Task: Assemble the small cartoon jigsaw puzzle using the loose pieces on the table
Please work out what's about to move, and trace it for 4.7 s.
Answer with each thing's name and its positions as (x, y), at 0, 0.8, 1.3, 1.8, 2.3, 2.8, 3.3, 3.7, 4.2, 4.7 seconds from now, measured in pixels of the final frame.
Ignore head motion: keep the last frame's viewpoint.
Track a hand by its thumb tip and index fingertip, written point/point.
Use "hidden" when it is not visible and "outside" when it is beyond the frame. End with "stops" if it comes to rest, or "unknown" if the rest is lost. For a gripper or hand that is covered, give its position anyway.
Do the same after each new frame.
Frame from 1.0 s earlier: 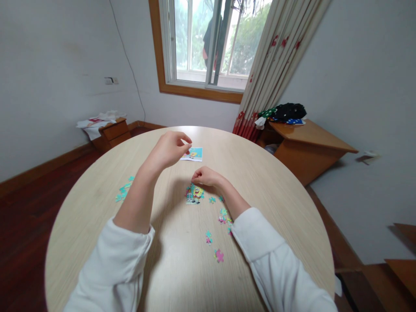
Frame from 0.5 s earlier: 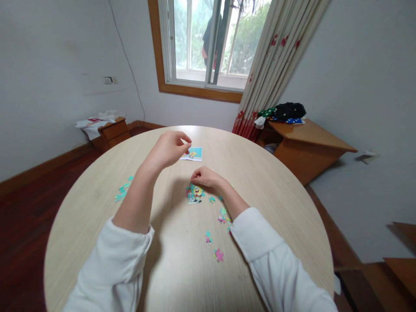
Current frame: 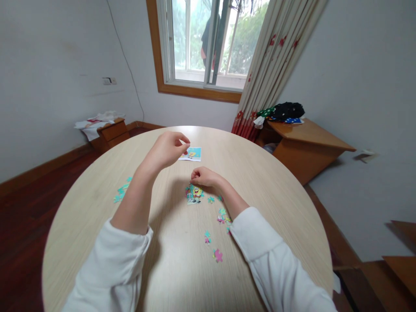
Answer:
turquoise and white jigsaw piece: hidden (222, 184) (222, 184) (221, 183) (219, 182) (206, 164) (204, 147) (202, 138) (202, 132) (203, 130)
left hand: (188, 145)/(189, 147) (190, 147)/(185, 154) (189, 144)/(181, 153) (191, 144)/(181, 152) (190, 145)/(182, 153) (191, 146)/(192, 151) (204, 145)/(200, 153) (201, 139)/(197, 145) (203, 131)/(199, 138) (206, 128)/(198, 131)
right hand: (191, 182)/(193, 181) (224, 148)/(227, 150) (228, 177)/(229, 176) unknown

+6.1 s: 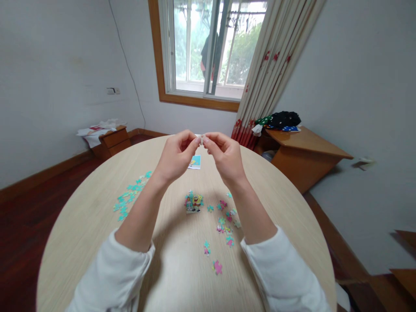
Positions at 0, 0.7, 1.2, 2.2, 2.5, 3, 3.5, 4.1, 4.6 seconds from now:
left hand: (209, 137)/(195, 151) (212, 137)/(201, 149) (206, 137)/(198, 149) (207, 137)/(199, 149) (209, 137)/(199, 149) (210, 138)/(199, 149) (206, 129)/(198, 136) (196, 123)/(194, 138) (206, 133)/(197, 132)
right hand: (200, 136)/(200, 141) (206, 128)/(197, 136) (203, 132)/(199, 135) (204, 132)/(201, 134) (205, 131)/(200, 134) (205, 129)/(200, 136) (200, 136)/(195, 132) (197, 139)/(193, 135) (204, 138)/(197, 130)

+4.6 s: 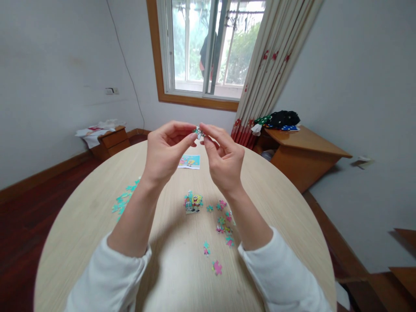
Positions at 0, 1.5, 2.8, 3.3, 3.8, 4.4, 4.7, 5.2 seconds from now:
turquoise and white jigsaw piece: (199, 133) (196, 134) (188, 163) (187, 189) (187, 194) stops
left hand: (203, 132)/(194, 131) (198, 130)/(190, 136) (186, 145)/(188, 148) (185, 145)/(187, 148) (187, 146)/(188, 149) stops
right hand: (202, 137)/(195, 129) (200, 132)/(198, 139) (187, 161)/(186, 161) (189, 188)/(187, 189) (190, 192)/(187, 193) stops

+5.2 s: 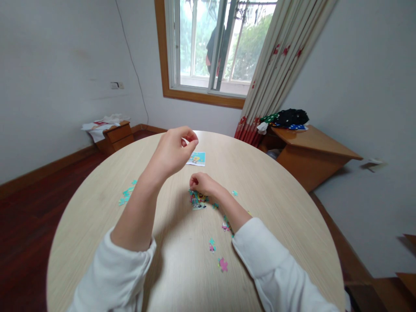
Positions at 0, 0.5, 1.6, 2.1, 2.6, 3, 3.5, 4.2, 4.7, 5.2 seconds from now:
turquoise and green jigsaw piece: (235, 193) (235, 193) (235, 193) (235, 193) (235, 193) (235, 193) (235, 193) (235, 191) (232, 186) (225, 182)
left hand: (196, 142)/(196, 145) (197, 142)/(196, 146) (198, 142)/(197, 146) (182, 135)/(179, 139) (175, 136)/(171, 138) (175, 137)/(172, 138) (175, 136)/(172, 138) (177, 137)/(174, 139) (178, 137)/(175, 138) (182, 140)/(179, 142)
right hand: (193, 189)/(190, 189) (192, 188)/(194, 187) (202, 183)/(193, 185) (227, 159)/(221, 160) (241, 162)/(240, 164) (244, 171)/(244, 174) (237, 196)/(239, 194) (235, 192)/(235, 191) (235, 188)/(230, 185) (229, 186)/(224, 181)

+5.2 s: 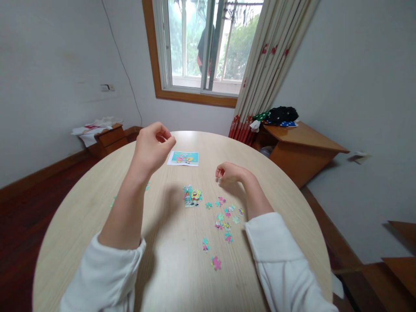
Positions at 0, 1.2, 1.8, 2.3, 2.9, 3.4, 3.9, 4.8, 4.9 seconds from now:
turquoise and green jigsaw piece: (218, 180) (202, 146) (202, 144) (200, 138) (201, 137) (202, 136) (200, 135) stops
left hand: (172, 140)/(170, 142) (205, 147)/(196, 155) (203, 146)/(195, 151) (199, 139)/(192, 145) (202, 138)/(194, 146) (206, 138)/(195, 140) (203, 137)/(193, 141) (204, 131)/(191, 147) (204, 129)/(191, 147)
right hand: (223, 183)/(218, 179) (201, 148)/(202, 131) (201, 145)/(202, 137) (204, 140)/(202, 139) (201, 139)/(202, 140) (201, 136)/(203, 140) (200, 135)/(202, 140) (199, 130)/(205, 141) (199, 129)/(205, 142)

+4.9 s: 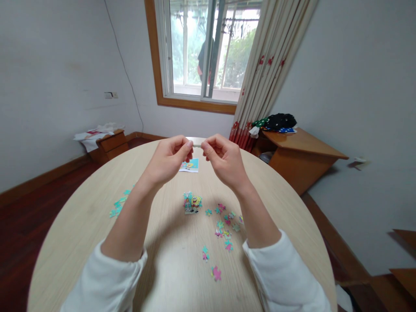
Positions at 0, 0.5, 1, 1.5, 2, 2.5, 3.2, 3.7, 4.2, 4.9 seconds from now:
left hand: (203, 141)/(190, 158) (198, 139)/(188, 158) (194, 139)/(187, 156) (196, 139)/(187, 155) (196, 142)/(193, 141) (196, 142)/(193, 143) stops
right hand: (198, 141)/(204, 152) (197, 140)/(204, 154) (198, 142)/(199, 148) stops

